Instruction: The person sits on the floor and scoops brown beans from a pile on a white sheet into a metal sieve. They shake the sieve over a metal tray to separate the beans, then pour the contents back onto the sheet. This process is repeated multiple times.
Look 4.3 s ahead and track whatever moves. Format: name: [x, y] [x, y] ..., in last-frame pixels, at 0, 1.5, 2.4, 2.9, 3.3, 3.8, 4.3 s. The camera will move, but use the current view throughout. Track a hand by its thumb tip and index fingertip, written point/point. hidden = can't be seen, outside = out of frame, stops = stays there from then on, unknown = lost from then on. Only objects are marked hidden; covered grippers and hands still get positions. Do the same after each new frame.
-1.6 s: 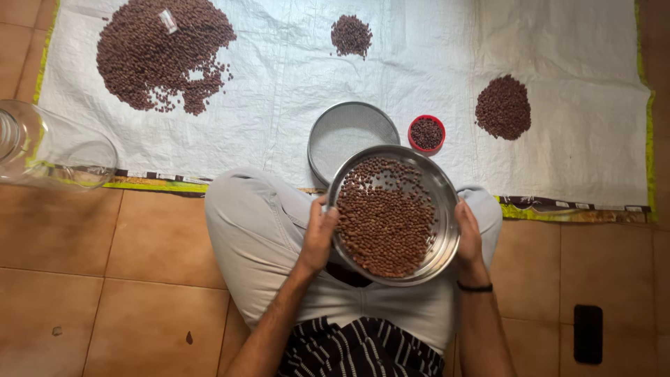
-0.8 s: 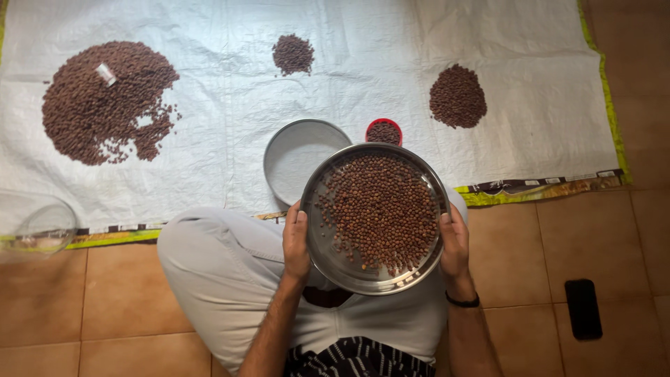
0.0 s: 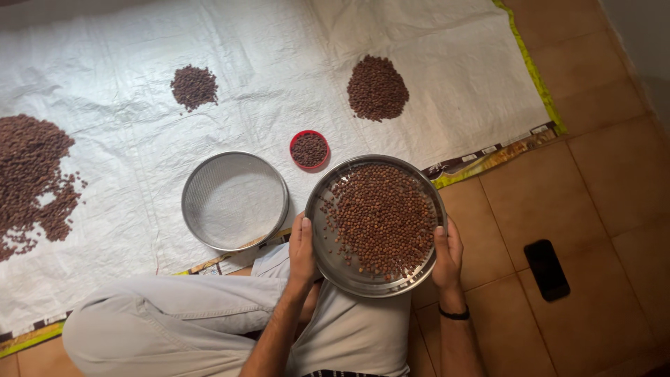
round steel tray: [376, 225] [461, 87] [435, 51] [432, 35] [396, 106] [260, 197] [233, 190]
batch of brown beans: [380, 220] [424, 87] [394, 89] [394, 89] [382, 93] [368, 97] [368, 97]
left hand: [305, 220]/[318, 210] [377, 79]/[364, 61] [388, 81]/[375, 60] [370, 81]/[363, 70] [306, 106]/[336, 99] [206, 190]/[184, 180] [187, 200]/[175, 197]
right hand: [441, 228]/[432, 209] [490, 101]/[500, 93] [472, 65]/[474, 40] [472, 50]/[468, 32] [428, 144]/[453, 130] [306, 217]/[313, 195] [282, 189]/[287, 176]

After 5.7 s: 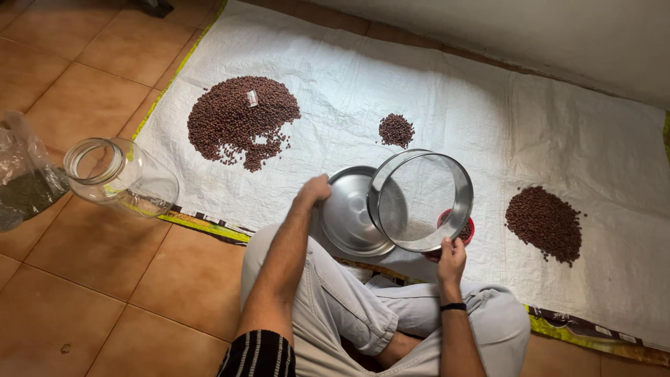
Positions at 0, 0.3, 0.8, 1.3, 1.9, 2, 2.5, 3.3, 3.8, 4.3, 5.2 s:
round steel tray: [359, 212] [377, 225] stops
round metal sieve: [421, 200] [416, 196] [383, 209] [378, 215] [387, 222] stops
handful of brown beans: hidden hidden hidden hidden hidden hidden hidden [239, 128] [239, 120] [256, 133] [384, 234]
left hand: [326, 187]/[327, 182] [349, 177]/[347, 190] [342, 174]/[347, 183] [333, 204]/[334, 204] [296, 141]/[293, 134] [274, 143]/[265, 131] [220, 130]/[205, 121] [240, 126]/[234, 120] [240, 127]/[249, 120] [257, 135]/[270, 128] [367, 226]/[375, 216]
right hand: [447, 237]/[440, 235] [437, 235]/[438, 233] [423, 242]/[417, 230] [424, 241]/[418, 231] [387, 201]/[389, 192] [356, 179]/[357, 169] [289, 113]/[295, 96] [271, 125]/[270, 110] [278, 117]/[265, 114] [310, 124]/[293, 122] [403, 228]/[389, 217]

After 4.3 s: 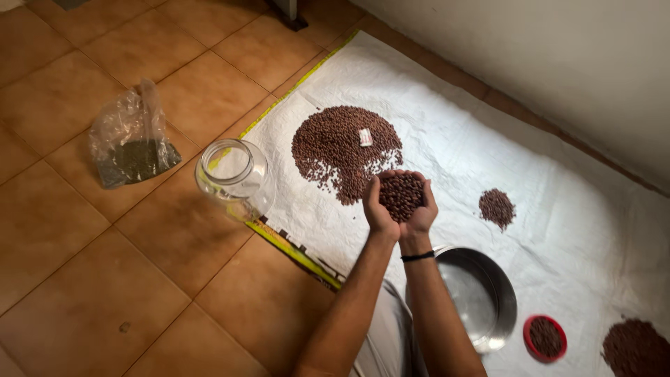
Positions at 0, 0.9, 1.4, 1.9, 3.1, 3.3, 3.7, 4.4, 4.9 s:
handful of brown beans: [401, 195] [470, 318] [477, 313] [474, 305] [464, 302] stops
handful of brown beans: hidden hidden hidden hidden hidden hidden [364, 186] [373, 195] [441, 251]
left hand: [374, 179]/[390, 176] [444, 295]/[455, 287] [450, 298]/[459, 290] [468, 313]/[479, 313] [353, 194]/[350, 190] [339, 195]/[330, 185] [355, 196]/[340, 177] [355, 185]/[365, 177] [419, 231]/[436, 232]
right hand: [429, 181]/[414, 175] [482, 311]/[469, 293] [497, 312]/[483, 297] [496, 317]/[488, 312] [470, 332]/[462, 317] [474, 303]/[468, 295] [380, 211]/[396, 190] [391, 190]/[381, 178] [471, 250]/[462, 236]

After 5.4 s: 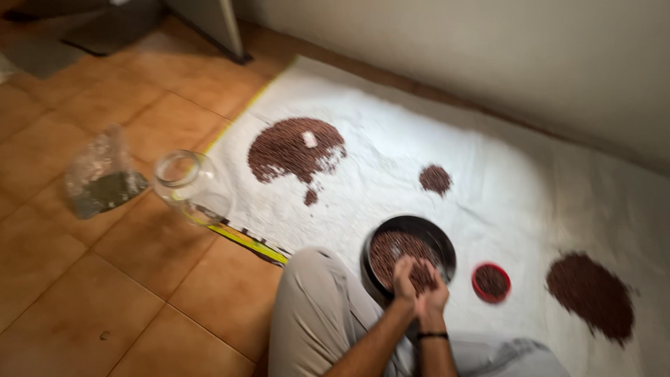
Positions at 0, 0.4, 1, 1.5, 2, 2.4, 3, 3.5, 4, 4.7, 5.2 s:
round metal sieve: [410, 261] [410, 261] [419, 264] [417, 266] [416, 268] [420, 266] [441, 267] [446, 272] [451, 268] [458, 277] [443, 272]
handful of brown beans: [396, 254] [396, 254] [410, 266] [407, 274] [414, 269] [414, 273] [433, 278] [439, 281] [443, 277] [454, 283] [436, 280]
left hand: [409, 260]/[411, 258] [399, 264]/[406, 258] [399, 235]/[396, 230] [385, 246]/[379, 242] [384, 247]/[378, 240] [382, 253]/[376, 240] [397, 255]/[403, 227] [406, 245]/[404, 233] [409, 225]/[401, 233] [408, 233]/[417, 242] [402, 233]/[407, 244]
right hand: [438, 269]/[424, 257] [439, 274]/[419, 262] [402, 280]/[399, 273] [430, 262]/[438, 252] [389, 289]/[386, 270] [467, 297]/[476, 286] [474, 298]/[479, 282] [493, 291]/[473, 279] [501, 292]/[482, 278] [523, 297]/[503, 280] [496, 296]/[487, 284]

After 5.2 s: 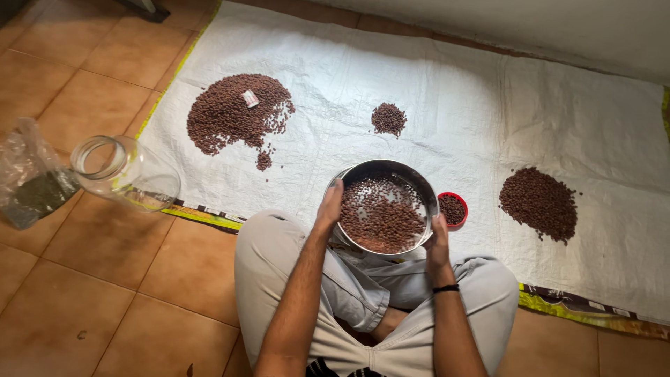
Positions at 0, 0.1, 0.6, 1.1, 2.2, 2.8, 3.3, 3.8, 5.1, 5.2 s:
round metal sieve: [386, 207] [406, 210] [418, 212] [423, 211] [402, 208] [399, 209] [399, 206] [396, 209] [387, 207] [383, 210]
handful of brown beans: [382, 217] [397, 217] [395, 216] [414, 215] [404, 195] [400, 204] [399, 199] [395, 201] [383, 208] [380, 208]
left hand: [341, 178]/[351, 188] [356, 188]/[363, 195] [353, 187]/[364, 195] [356, 189]/[366, 195] [354, 193]/[354, 190] [355, 192]/[352, 192] [352, 191]/[352, 189] [351, 195]/[348, 194] [349, 203]/[340, 196] [350, 206]/[336, 198]
right hand: [438, 219]/[431, 210] [458, 216]/[445, 208] [467, 217]/[450, 208] [473, 218]/[452, 207] [451, 222]/[446, 208] [449, 217]/[438, 208] [451, 222]/[443, 209] [445, 218]/[435, 209] [427, 216]/[426, 210] [425, 216]/[423, 219]

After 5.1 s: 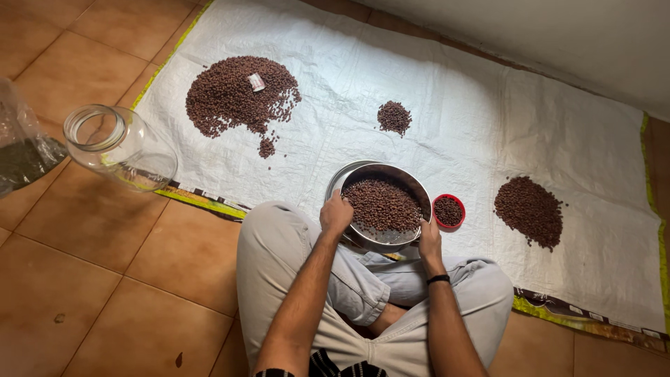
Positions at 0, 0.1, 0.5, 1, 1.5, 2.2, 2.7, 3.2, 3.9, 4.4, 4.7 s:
round metal sieve: [384, 205] [380, 207] [377, 203] [358, 193] stops
handful of brown beans: [381, 205] [377, 205] [374, 203] [354, 191] [354, 191] [354, 191] [354, 191] [354, 191] [354, 191] [354, 191] [356, 199]
left hand: [347, 197]/[338, 190] [347, 201]/[334, 191] [351, 199]/[330, 187] [290, 137]/[286, 132] [238, 143]/[225, 131] [232, 148]/[229, 136] [234, 151]/[232, 139] [236, 149]/[232, 139] [221, 151]/[223, 144] [314, 172]/[304, 154] [317, 194]/[313, 184]
right hand: [424, 217]/[422, 211] [421, 217]/[419, 220] [414, 216]/[416, 213] [352, 200]/[353, 189] [309, 176]/[315, 157] [253, 154]/[260, 129] [236, 119]/[235, 98] [233, 113]/[247, 116] [382, 175]/[377, 188] [391, 199]/[394, 192] [382, 220]/[400, 213]

